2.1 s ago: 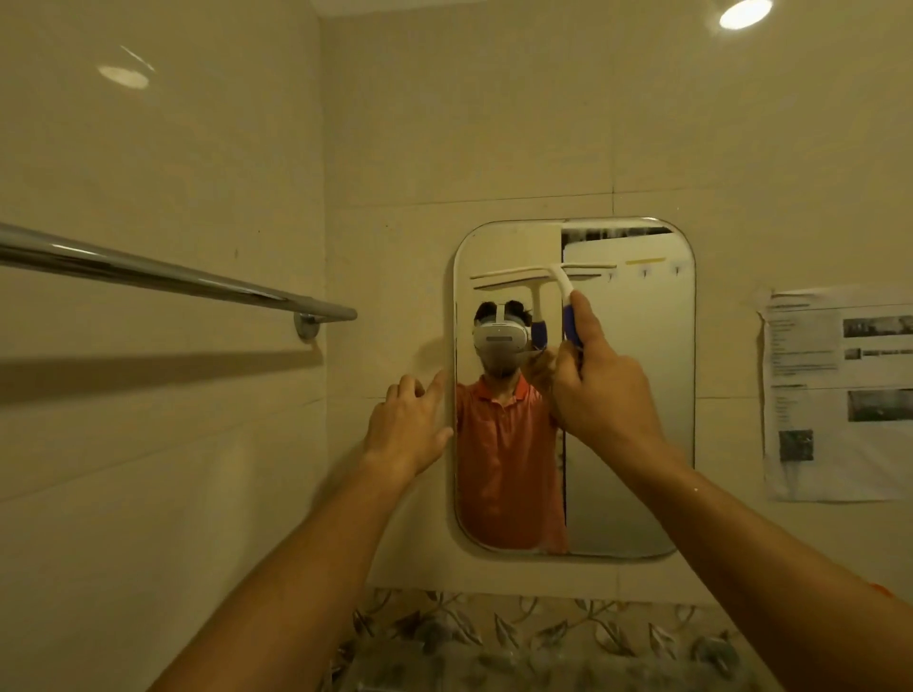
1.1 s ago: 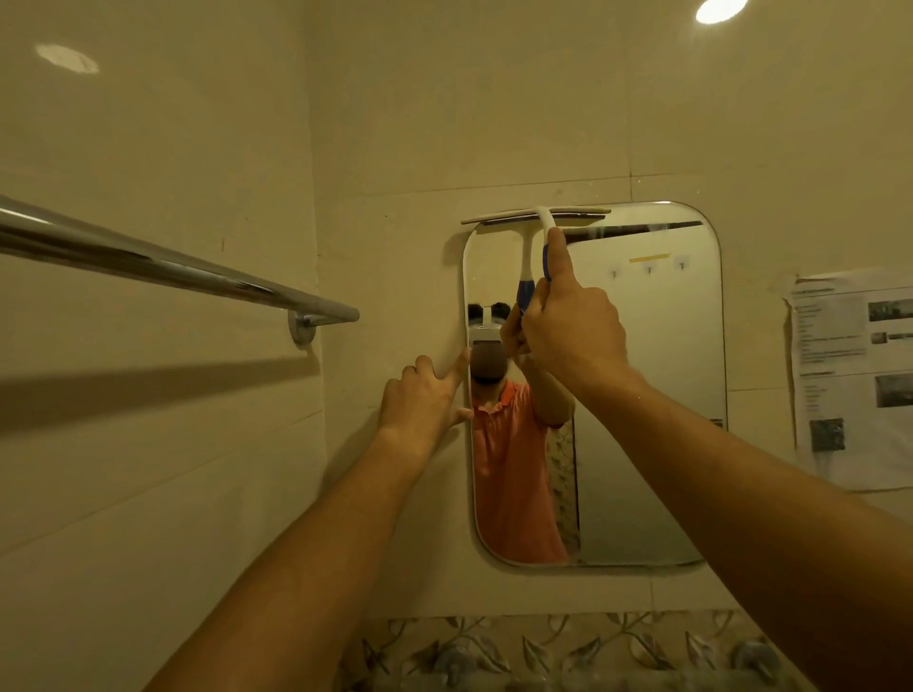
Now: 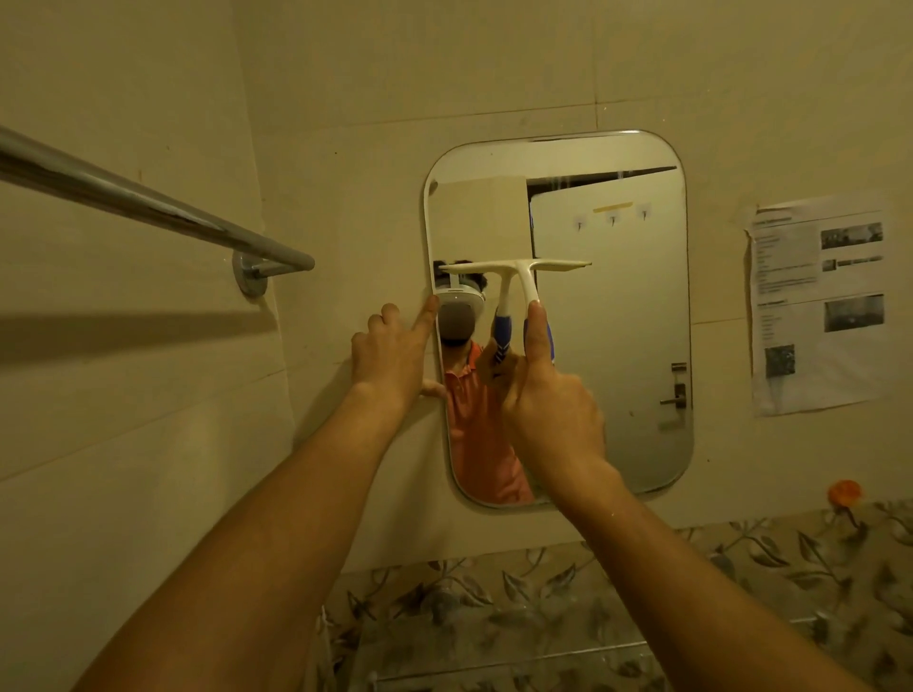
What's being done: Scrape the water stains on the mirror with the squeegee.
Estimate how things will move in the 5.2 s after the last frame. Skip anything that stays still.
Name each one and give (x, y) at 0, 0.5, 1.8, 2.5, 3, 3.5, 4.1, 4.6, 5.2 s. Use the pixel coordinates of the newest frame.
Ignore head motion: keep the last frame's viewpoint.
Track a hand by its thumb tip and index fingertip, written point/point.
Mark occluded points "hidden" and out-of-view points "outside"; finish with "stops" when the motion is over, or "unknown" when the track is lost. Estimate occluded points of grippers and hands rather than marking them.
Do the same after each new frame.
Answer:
white and blue squeegee: (531, 290) (538, 342) (542, 496) (570, 558) hidden hidden (653, 126) (646, 132) (648, 143)
right hand: (512, 367)/(550, 297) (519, 427)/(562, 360) (553, 600)/(576, 524) (573, 672)/(591, 582) unknown

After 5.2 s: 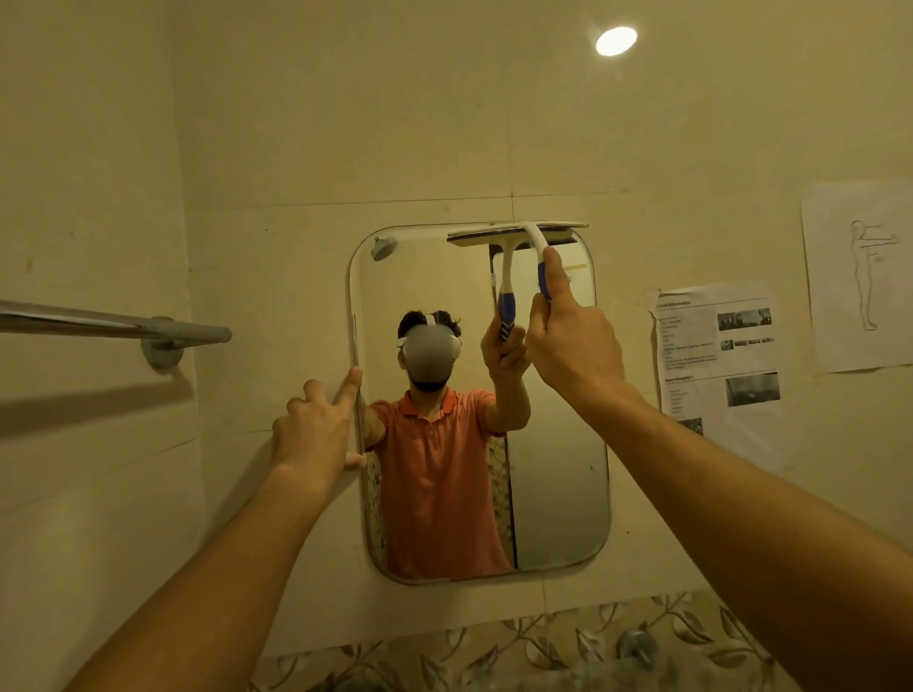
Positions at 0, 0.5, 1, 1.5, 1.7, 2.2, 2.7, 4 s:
white and blue squeegee: (539, 243) (545, 261) (556, 311) (568, 361) (576, 394) (584, 473) (593, 551) (518, 243)
right hand: (536, 302)/(558, 243) (539, 320)/(562, 259) (555, 371)/(578, 312) (569, 424)/(591, 364) (577, 461)/(598, 400) (588, 548)/(610, 485) (599, 642)/(622, 572) (516, 289)/(529, 227)

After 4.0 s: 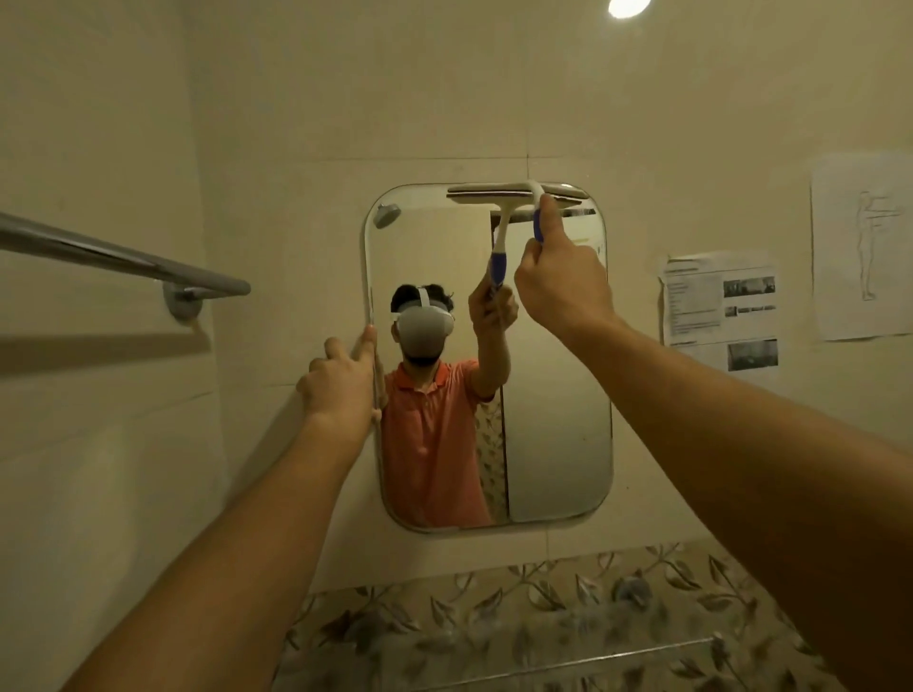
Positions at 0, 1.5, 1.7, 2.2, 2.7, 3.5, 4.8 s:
white and blue squeegee: (538, 200) (542, 538) (544, 556) (550, 551) (507, 334) (473, 358) (506, 595)
right hand: (534, 245)/(549, 184) (550, 632)/(568, 558) (552, 650)/(570, 574) (554, 646)/(581, 571) (506, 383)/(523, 325) (466, 421)/(487, 353) (496, 683)/(519, 606)

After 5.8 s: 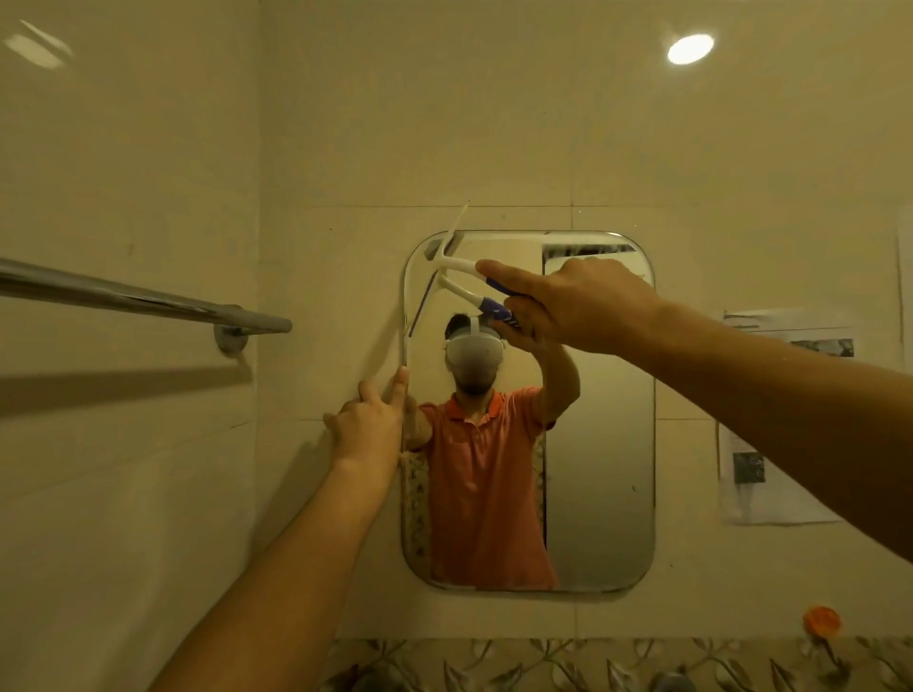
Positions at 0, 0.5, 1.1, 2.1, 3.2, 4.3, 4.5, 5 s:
white and blue squeegee: (465, 265) (497, 262) (623, 271) (644, 491) (542, 333) (493, 396) (494, 454) (482, 592)
right hand: (509, 298)/(484, 251) (546, 305)/(521, 248) (669, 316)/(656, 259) (637, 571)/(673, 510) (537, 389)/(560, 328) (478, 469)/(508, 399) (485, 544)/(514, 465) outside/(508, 617)

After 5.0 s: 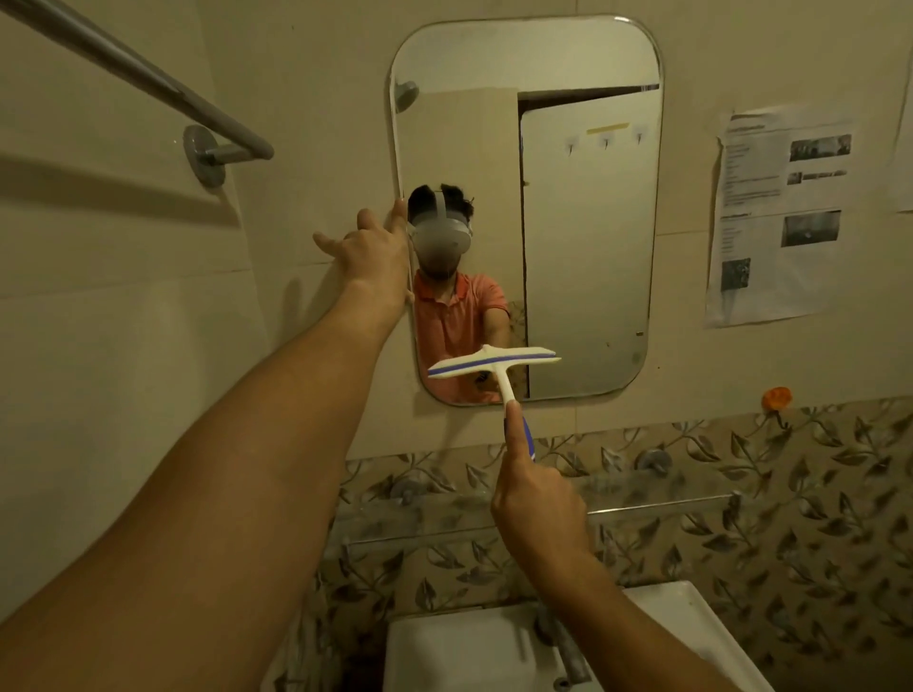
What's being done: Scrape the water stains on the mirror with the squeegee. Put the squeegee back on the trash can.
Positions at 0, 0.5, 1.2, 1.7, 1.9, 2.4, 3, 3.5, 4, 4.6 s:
white and blue squeegee: (505, 387) (520, 443) (603, 445) (717, 384) (784, 360) outside outside outside outside outside
left hand: (408, 301)/(396, 201) (408, 300)/(395, 200) (440, 298)/(404, 193) (607, 292)/(566, 289) (726, 317)/(681, 345) outside outside outside outside outside
right hand: (510, 470)/(532, 398) (529, 514)/(544, 442) (613, 517)/(638, 445) (730, 441)/(742, 386) (804, 416)/(810, 373) outside outside outside outside outside

